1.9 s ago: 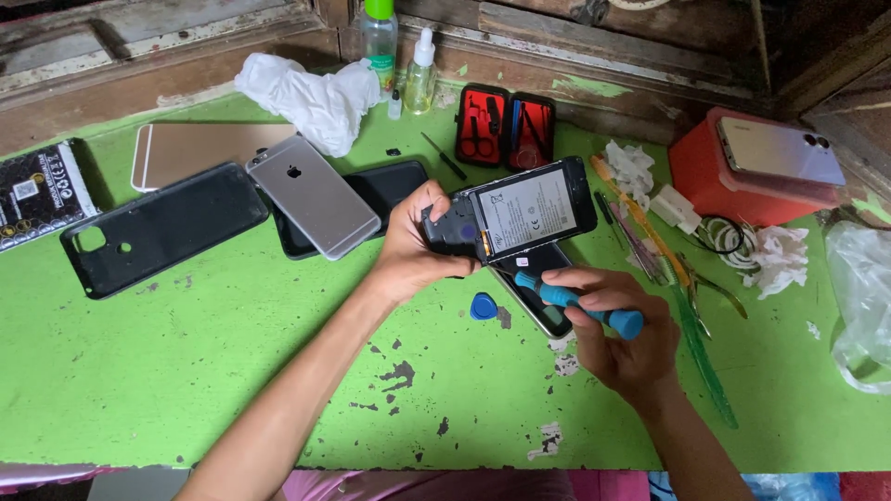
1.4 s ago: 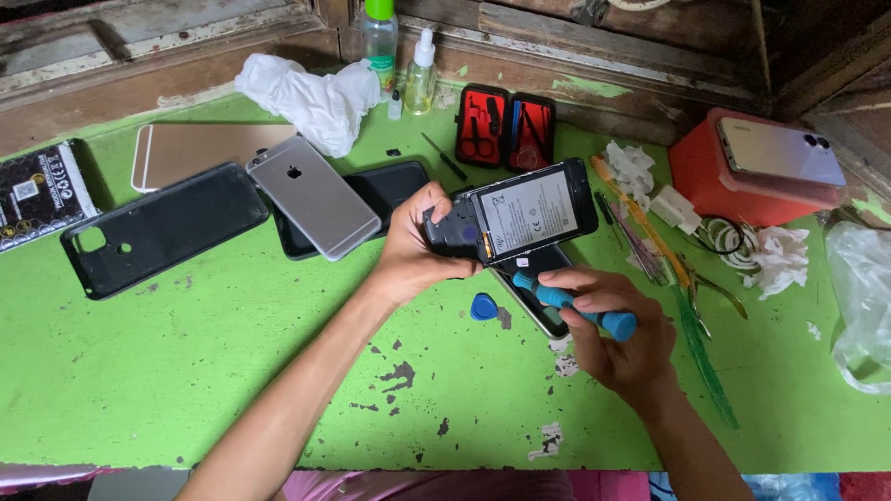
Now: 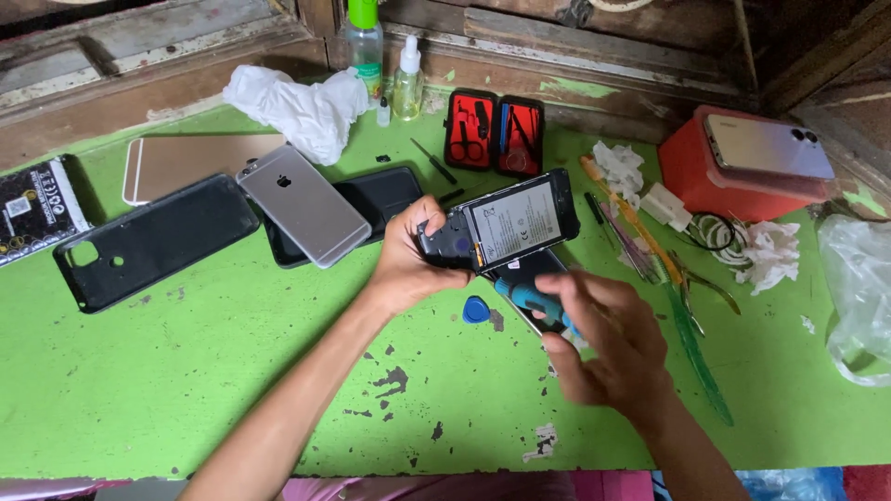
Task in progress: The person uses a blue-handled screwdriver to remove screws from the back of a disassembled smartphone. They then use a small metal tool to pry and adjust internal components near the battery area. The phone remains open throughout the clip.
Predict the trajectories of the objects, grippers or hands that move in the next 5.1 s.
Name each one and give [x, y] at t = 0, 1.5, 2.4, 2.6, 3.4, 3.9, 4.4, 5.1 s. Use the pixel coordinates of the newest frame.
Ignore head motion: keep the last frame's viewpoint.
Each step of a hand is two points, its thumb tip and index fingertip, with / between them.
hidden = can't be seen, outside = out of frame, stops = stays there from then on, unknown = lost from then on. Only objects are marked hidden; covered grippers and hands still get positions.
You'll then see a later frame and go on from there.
left hand: [465, 283]/[433, 239] [471, 274]/[425, 237] [479, 275]/[433, 228] [470, 271]/[423, 217] [467, 282]/[432, 237] stops
right hand: [553, 327]/[567, 289] [539, 330]/[541, 304] [528, 324]/[545, 312] [531, 306]/[540, 288] [527, 314]/[549, 294] [521, 313]/[530, 292] [535, 310]/[540, 295] [517, 323]/[537, 306]

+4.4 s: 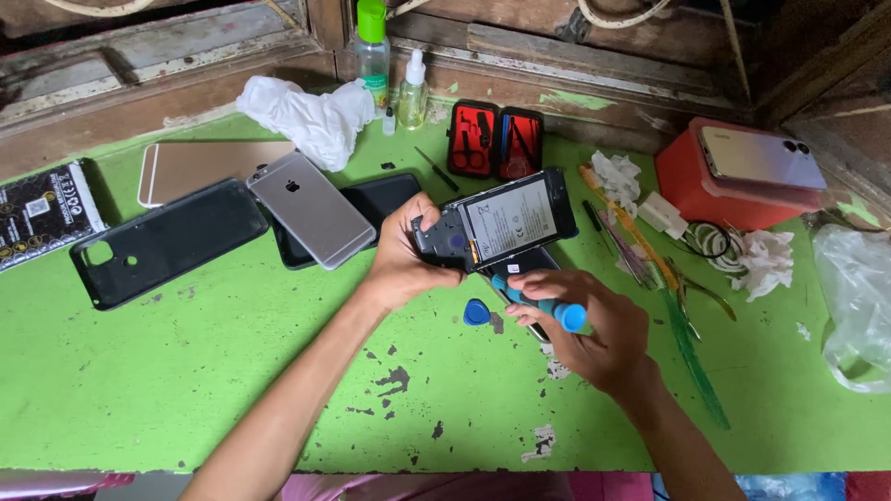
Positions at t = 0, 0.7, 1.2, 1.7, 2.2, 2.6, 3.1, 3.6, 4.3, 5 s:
right hand: [535, 310]/[540, 295] [517, 322]/[537, 305] [529, 325]/[550, 310] [528, 312]/[532, 293] [527, 307]/[537, 295] [516, 321]/[526, 304] [525, 314]/[553, 292] [562, 312]/[550, 297] [559, 334]/[557, 310] [533, 326]/[552, 290]

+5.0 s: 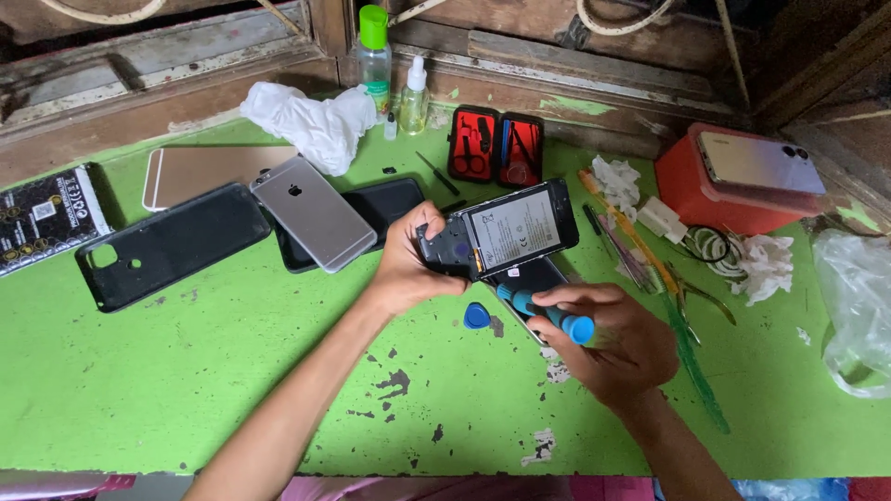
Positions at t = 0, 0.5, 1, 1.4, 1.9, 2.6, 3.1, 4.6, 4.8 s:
blue-handled screwdriver: [529, 303] [526, 290] [526, 300] [527, 303] [526, 291] [528, 298] [526, 286] [527, 286] [522, 294]
right hand: [533, 329]/[553, 294] [561, 323]/[561, 300] [558, 339]/[561, 317] [528, 334]/[560, 323] [538, 315]/[538, 298] [525, 311]/[565, 300] [535, 311]/[532, 279] [551, 297]/[539, 283] [530, 299]/[534, 289]

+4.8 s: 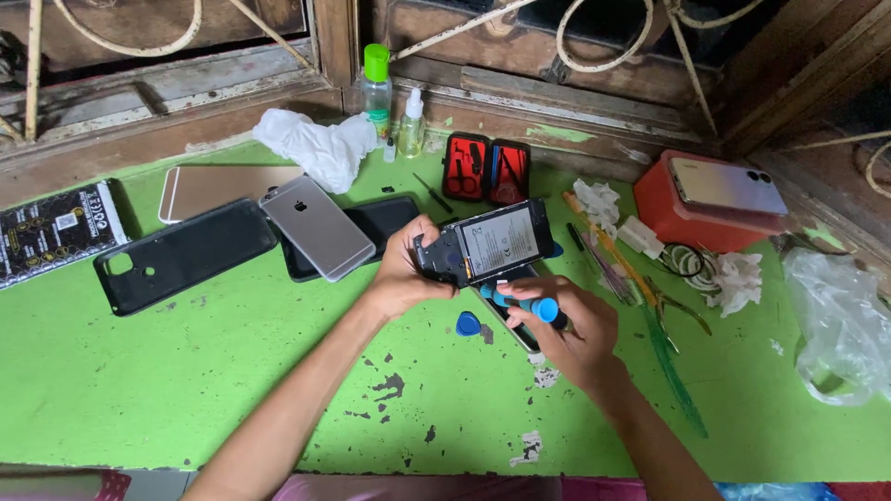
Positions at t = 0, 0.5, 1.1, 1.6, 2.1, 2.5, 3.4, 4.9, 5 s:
right hand: [514, 303]/[517, 293] [529, 335]/[525, 318] [535, 307]/[518, 288] [505, 319]/[520, 306] [503, 318]/[522, 303] [522, 304]/[517, 296] [507, 316]/[533, 304] [498, 325]/[516, 321] [492, 329]/[510, 316]

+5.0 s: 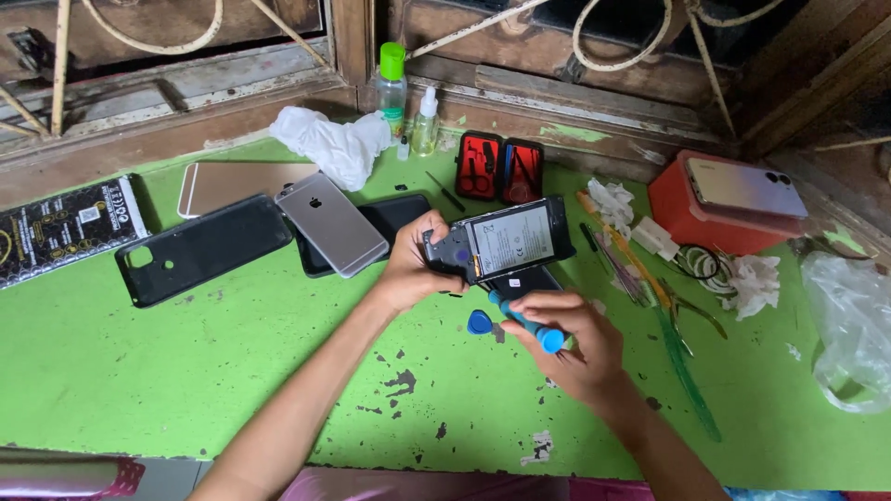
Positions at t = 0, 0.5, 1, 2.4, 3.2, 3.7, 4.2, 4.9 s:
opened black smartphone with exposed battery: [497, 242] [498, 245] [480, 227] [494, 244] stops
blue-handled screwdriver: [515, 313] [429, 375] [379, 383] [536, 281] [525, 291] [523, 294] [514, 300] [516, 305]
left hand: [469, 291]/[432, 247] [471, 292]/[434, 248] [462, 271]/[424, 234] [474, 299]/[438, 248] [473, 293]/[437, 246] [472, 290]/[436, 243] stops
right hand: [505, 329]/[524, 316] [492, 311]/[491, 311] [399, 399]/[390, 393] [547, 289]/[567, 273] [531, 301]/[549, 289] [528, 302]/[545, 294] [519, 310]/[532, 303] [511, 314]/[541, 309]

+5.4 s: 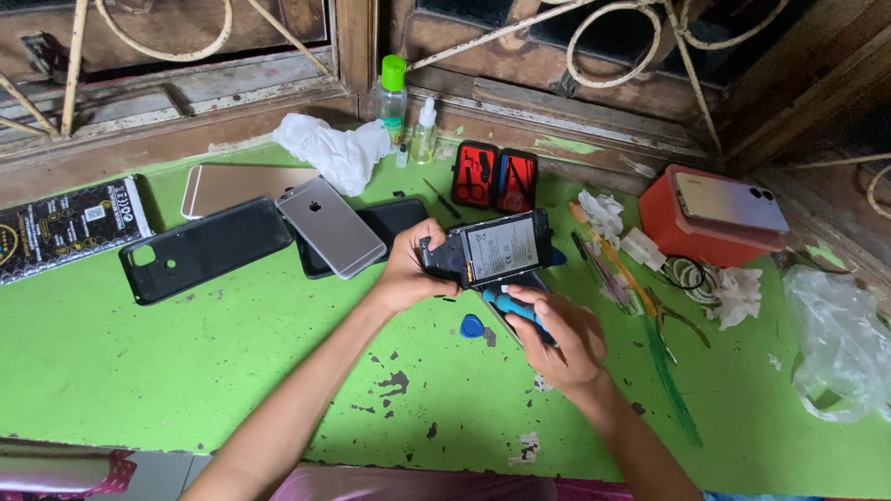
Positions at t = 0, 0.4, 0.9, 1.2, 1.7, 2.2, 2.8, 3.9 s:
opened black smartphone with exposed battery: [486, 250] [484, 247] [482, 244] [483, 245] [483, 245] [483, 244] [484, 246] [461, 216]
blue-handled screwdriver: [508, 305] [507, 301] [504, 311] [507, 310] [504, 316] [498, 322] [595, 235] [537, 268]
left hand: [459, 292]/[430, 253] [459, 291]/[426, 252] [461, 290]/[428, 252] [459, 291]/[427, 253] [460, 290]/[427, 252] [459, 294]/[424, 252] [455, 287]/[443, 212] [459, 220]/[457, 205]
right hand: [510, 312]/[530, 298] [525, 317]/[530, 306] [512, 330]/[527, 325] [516, 332]/[534, 325] [509, 340]/[531, 334] [506, 356]/[524, 347] [585, 252]/[605, 212] [490, 263]/[503, 263]

